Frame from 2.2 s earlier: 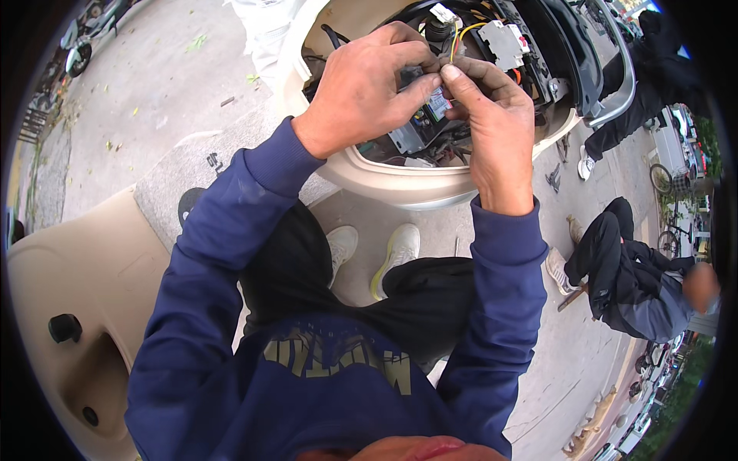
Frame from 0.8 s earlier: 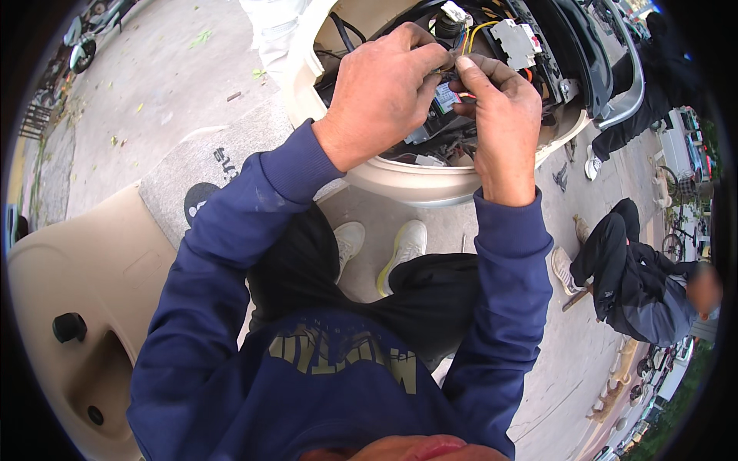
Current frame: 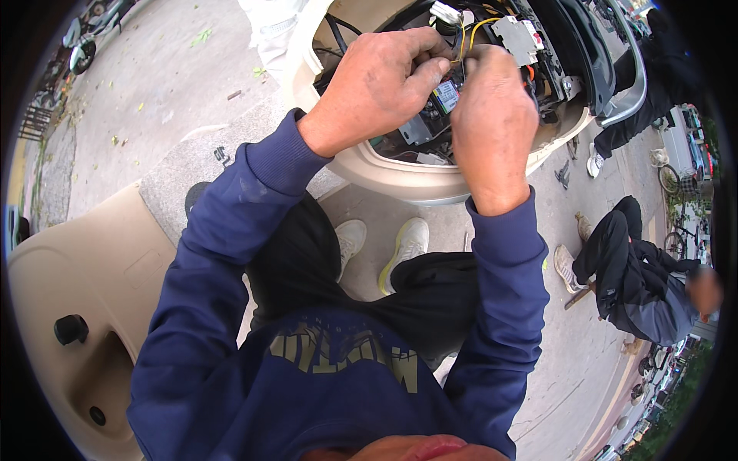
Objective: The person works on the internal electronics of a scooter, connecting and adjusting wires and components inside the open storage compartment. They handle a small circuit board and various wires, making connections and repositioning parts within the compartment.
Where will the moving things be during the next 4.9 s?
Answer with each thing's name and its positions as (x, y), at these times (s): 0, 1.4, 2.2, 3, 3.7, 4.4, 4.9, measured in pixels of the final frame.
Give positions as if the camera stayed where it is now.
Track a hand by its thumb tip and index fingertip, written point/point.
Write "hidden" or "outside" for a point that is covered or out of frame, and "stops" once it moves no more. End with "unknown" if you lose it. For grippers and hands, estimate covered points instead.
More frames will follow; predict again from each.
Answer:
wire harness with white plug and thin yellow wire: (458, 35) (456, 33) (479, 53) (478, 47) (484, 48) (479, 46) (447, 34)
left hand: (440, 66)/(434, 58) (445, 68)/(445, 60) (450, 76)/(443, 66) (454, 76)/(444, 69) (455, 84)/(447, 67) (442, 74)/(438, 72) (437, 68)/(439, 61)
right hand: (480, 61)/(486, 61) (463, 64)/(466, 63) (483, 52)/(467, 57) (478, 52)/(465, 61) (486, 54)/(473, 61) (482, 51)/(467, 57) (459, 70)/(464, 58)

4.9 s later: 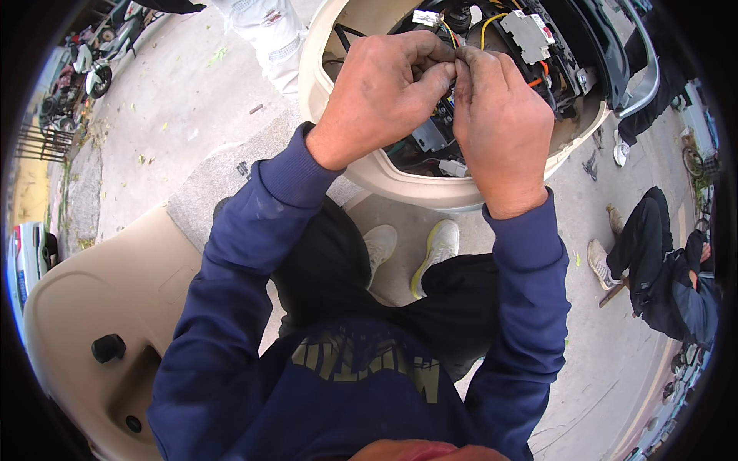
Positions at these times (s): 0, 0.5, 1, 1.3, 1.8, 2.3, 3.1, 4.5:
wire harness with white plug and thin yellow wire: (447, 33) (451, 27) (447, 35) (456, 30) (453, 38) (460, 43) (428, 43) (469, 53)
left hand: (442, 70)/(444, 62) (454, 70)/(453, 63) (447, 75)/(444, 68) (450, 73)/(449, 69) (448, 77)/(441, 72) (447, 76)/(441, 79) (424, 63)/(422, 62) (454, 68)/(445, 62)
right hand: (465, 70)/(467, 56) (467, 58)/(462, 55) (470, 76)/(474, 64) (471, 68)/(466, 65) (469, 68)/(472, 58) (464, 57)/(462, 64) (444, 77)/(447, 72) (473, 79)/(461, 82)

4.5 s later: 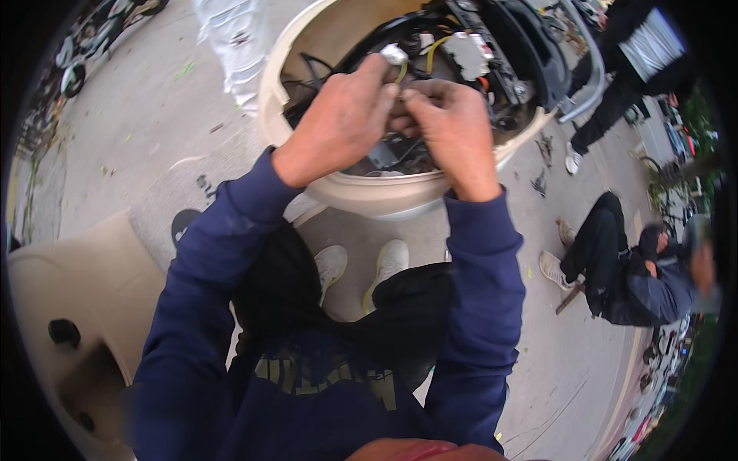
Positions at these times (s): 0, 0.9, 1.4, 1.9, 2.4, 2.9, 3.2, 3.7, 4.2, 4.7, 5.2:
wire harness with white plug and thin yellow wire: (401, 69) (384, 58) (397, 55) (409, 59) (396, 58) (400, 55) (400, 56) (400, 56) (418, 62) (410, 63) (408, 60)
right hand: (404, 92)/(394, 96) (387, 92)/(386, 88) (395, 75)/(392, 78) (409, 63)/(401, 74) (404, 61)/(397, 70) (400, 86)/(406, 83) (398, 85)/(403, 83) (400, 79)/(399, 86) (416, 69)/(401, 68) (406, 65)/(395, 71) (406, 65)/(397, 68)

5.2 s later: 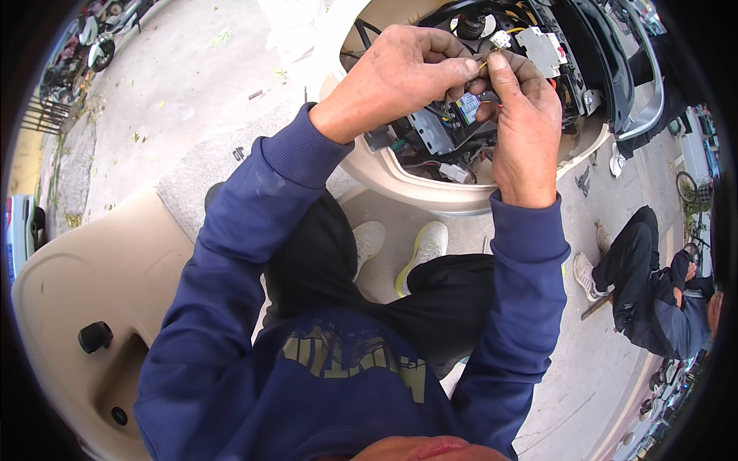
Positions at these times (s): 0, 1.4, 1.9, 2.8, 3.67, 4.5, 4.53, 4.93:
wire harness with white plug and thin yellow wire: (492, 50) (464, 44) (484, 60) (511, 50) (506, 53) (506, 53) (502, 51) (480, 45)
left hand: (475, 73)/(468, 76) (451, 66)/(434, 61) (465, 77)/(467, 81) (499, 55)/(488, 52) (485, 81)/(476, 73) (498, 86)/(485, 81) (498, 86)/(484, 82) (474, 48)/(478, 50)
right hand: (490, 56)/(478, 56) (467, 46)/(464, 45) (490, 60)/(482, 62) (492, 77)/(482, 74) (506, 73)/(490, 68) (510, 67)/(495, 71) (509, 66)/(494, 69) (475, 78)/(469, 76)

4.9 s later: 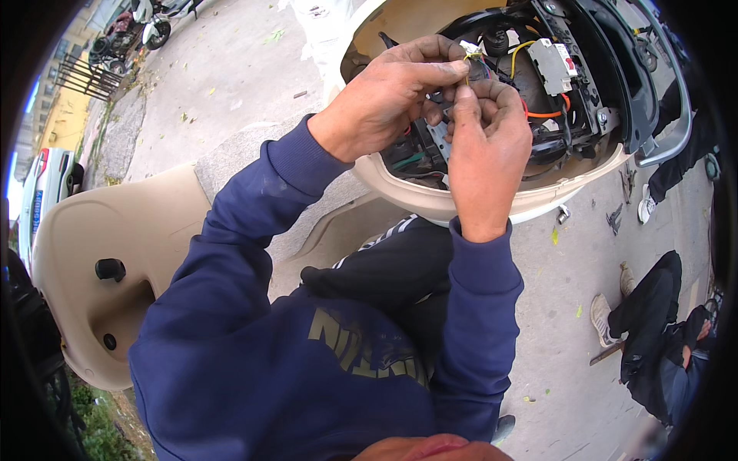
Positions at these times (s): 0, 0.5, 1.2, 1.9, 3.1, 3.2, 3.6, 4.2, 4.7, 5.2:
wire harness with white plug and thin yellow wire: (470, 60) (465, 51) (481, 55) (472, 76) (450, 83) (444, 83) (441, 84) (452, 87) (439, 85) (447, 74)
left hand: (460, 62)/(469, 65) (460, 49)/(473, 60) (448, 70)/(462, 49) (456, 80)/(460, 70) (441, 85)/(437, 73) (441, 72)/(434, 67) (428, 59)/(433, 62) (411, 91)/(436, 73) (433, 81)/(424, 87) (440, 85)/(444, 64)
right hand: (464, 93)/(462, 92) (466, 89)/(458, 87) (471, 89)/(466, 88) (471, 89)/(465, 89) (447, 91)/(447, 88) (444, 92)/(444, 89) (443, 92)/(440, 91) (439, 92)/(435, 92) (438, 94)/(436, 92) (457, 91)/(449, 88)

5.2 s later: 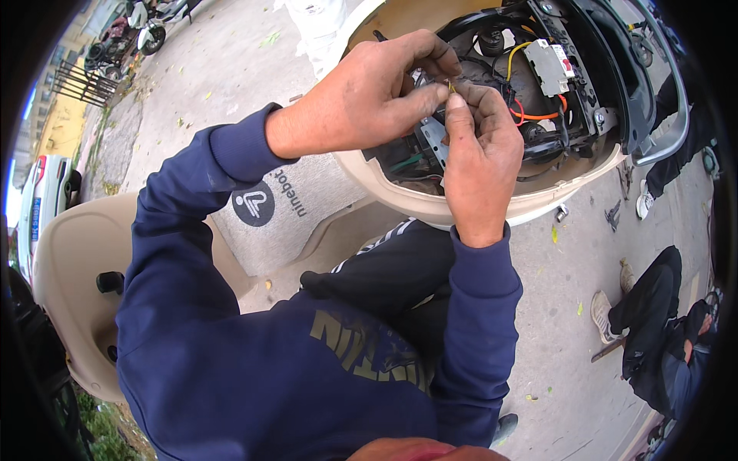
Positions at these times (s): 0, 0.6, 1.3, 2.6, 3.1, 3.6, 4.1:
wire harness with white plug and thin yellow wire: (447, 81) (457, 81) (456, 67) (459, 77) (468, 81) (454, 69) (448, 83)
left hand: (441, 92)/(445, 71) (431, 84)/(434, 74) (435, 42)/(432, 37) (397, 67)/(407, 56) (469, 93)/(458, 108) (477, 85)/(456, 97) (446, 104)/(428, 104)
right hand: (457, 98)/(449, 95) (454, 99)/(451, 96) (466, 98)/(460, 101) (512, 97)/(503, 95) (495, 95)/(486, 96) (423, 120)/(425, 117) (402, 130)/(406, 127)

